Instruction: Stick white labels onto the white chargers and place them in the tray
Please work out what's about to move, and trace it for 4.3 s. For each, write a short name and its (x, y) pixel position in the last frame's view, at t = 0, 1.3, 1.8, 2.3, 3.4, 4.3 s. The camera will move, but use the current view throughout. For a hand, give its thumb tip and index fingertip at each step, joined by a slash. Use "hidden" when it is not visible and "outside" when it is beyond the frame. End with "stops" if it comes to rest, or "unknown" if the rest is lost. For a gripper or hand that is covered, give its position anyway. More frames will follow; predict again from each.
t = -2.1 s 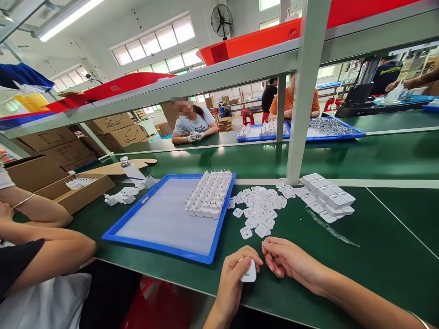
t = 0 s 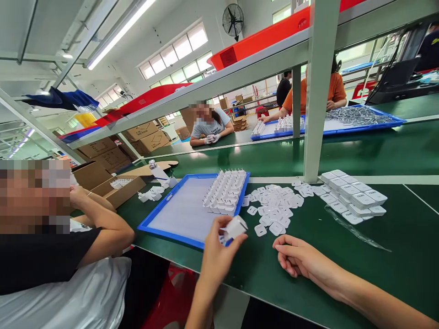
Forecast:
white charger: (235, 228) (225, 215) stops
white charger: hidden hidden outside outside (248, 247) (250, 247)
left hand: (243, 234)/(234, 217) (232, 218)/(218, 202) (242, 243)/(235, 228) unknown
right hand: (273, 245)/(277, 251) (274, 250)/(276, 252) (310, 246)/(307, 247) outside (278, 212)/(277, 215) (306, 201)/(310, 200)

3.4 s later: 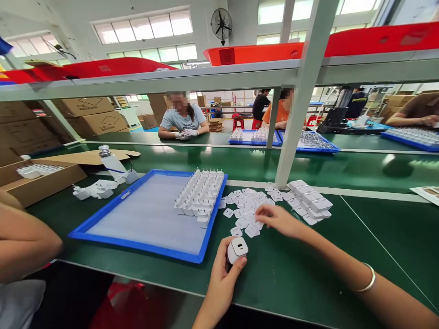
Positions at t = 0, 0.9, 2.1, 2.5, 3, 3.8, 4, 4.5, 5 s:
white charger: (237, 250) (240, 252) (251, 257) (252, 259) (254, 262) (255, 260) (255, 261) (253, 262) (243, 275)
white square label: hidden (278, 203) (253, 259) (255, 261) (257, 264) (257, 262) (256, 262) (253, 265) (243, 277)
left hand: (243, 254)/(240, 244) (241, 259)/(243, 247) (256, 271)/(255, 251) (257, 273)/(258, 252) (258, 276)/(260, 254) (262, 273)/(262, 255) (262, 274)/(262, 256) (257, 276)/(260, 254) (255, 278)/(254, 271)
right hand: (256, 216)/(254, 219) (277, 207)/(280, 206) (253, 263)/(260, 260) (255, 264)/(262, 250) (255, 264)/(265, 249) (254, 261)/(266, 249) (254, 263)/(267, 250) (255, 246)/(262, 252) (259, 232)/(261, 245)

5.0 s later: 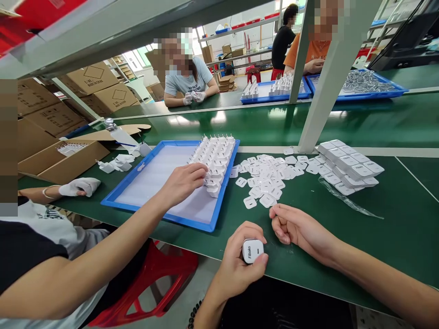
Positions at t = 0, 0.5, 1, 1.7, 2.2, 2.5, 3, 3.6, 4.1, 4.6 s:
white charger: (252, 251) (247, 253) (233, 230) (204, 205) (203, 196) (206, 199) stops
white square label: (253, 251) (248, 251) (233, 223) hidden hidden hidden hidden hidden hidden hidden
white charger: hidden hidden hidden hidden outside outside (270, 236) (264, 234) (263, 233) (271, 234)
white square label: hidden hidden hidden hidden hidden hidden hidden (310, 162) (293, 212) (278, 233)
left hand: (267, 254)/(265, 246) (261, 247)/(270, 256) (241, 237)/(234, 215) (208, 206)/(203, 194) (209, 198)/(198, 190) (215, 208)/(198, 191) (281, 239)/(275, 221) (240, 195)/(242, 194) (275, 239)/(268, 219) (279, 245)/(278, 224)
right hand: (273, 205)/(275, 218) (270, 210)/(273, 223) (270, 214)/(273, 228) (267, 222)/(273, 230) (392, 194)/(399, 180) outside (291, 200)/(287, 190) (303, 168)/(305, 164) (293, 216)/(297, 218) (281, 231)/(272, 226)

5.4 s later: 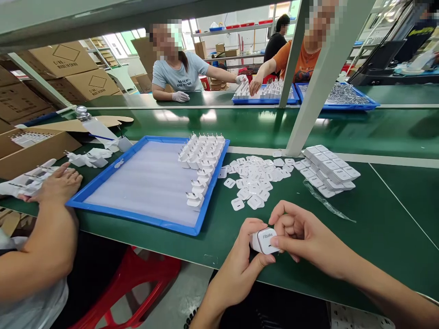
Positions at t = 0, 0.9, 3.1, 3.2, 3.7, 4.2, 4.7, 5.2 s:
white charger: (263, 241) (247, 248) (180, 179) hidden hidden hidden hidden hidden
white square label: (268, 240) (245, 246) hidden hidden hidden hidden hidden hidden
white charger: hidden hidden (374, 215) (311, 229) (241, 232) (245, 237) (250, 239) (252, 240)
white square label: hidden hidden hidden hidden (263, 193) (267, 217) (253, 238) (255, 239)
left hand: (271, 253)/(270, 231) (264, 260)/(258, 238) (193, 168)/(190, 161) (199, 178)/(197, 168) (248, 237)/(245, 218) (251, 248)/(251, 221) (254, 250)/(257, 224) (255, 251)/(260, 226)
right hand: (269, 241)/(274, 230) (273, 209)/(266, 218) (368, 222)/(365, 197) (326, 234)/(322, 209) (258, 198)/(263, 192) (262, 218)/(270, 221) (254, 239)/(256, 229) (255, 240)/(257, 230)

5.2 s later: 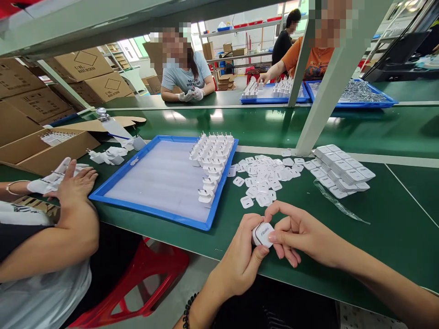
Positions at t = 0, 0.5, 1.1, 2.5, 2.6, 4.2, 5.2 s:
white charger: (263, 235) (267, 239) (259, 240) (193, 171) (195, 165) hidden hidden
left hand: (266, 246)/(270, 222) (269, 251)/(273, 226) (264, 250)/(269, 232) (194, 174)/(194, 166) (198, 165)/(195, 157) (236, 247)/(244, 242) (242, 246)/(249, 242)
right hand: (266, 235)/(267, 226) (269, 239)/(276, 225) (265, 226)/(268, 225) (266, 201)/(267, 210) (266, 200)/(267, 209) unknown

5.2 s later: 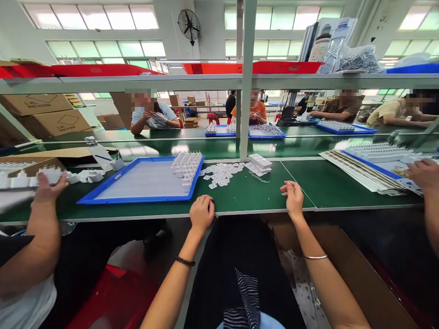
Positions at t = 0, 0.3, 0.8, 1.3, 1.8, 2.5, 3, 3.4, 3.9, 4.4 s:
left hand: (211, 202)/(215, 201) (211, 200)/(215, 200) (212, 198)/(216, 199) (212, 198)/(216, 199) (213, 203)/(215, 203) (240, 218)/(240, 213) unknown
right hand: (285, 182)/(283, 181) (286, 183)/(283, 182) (288, 185)/(286, 183) (287, 185)/(285, 185) (284, 189)/(282, 192) (280, 189)/(279, 193) (280, 191)/(279, 194) (280, 191)/(278, 195) (288, 186)/(285, 187) (305, 173)/(309, 172)

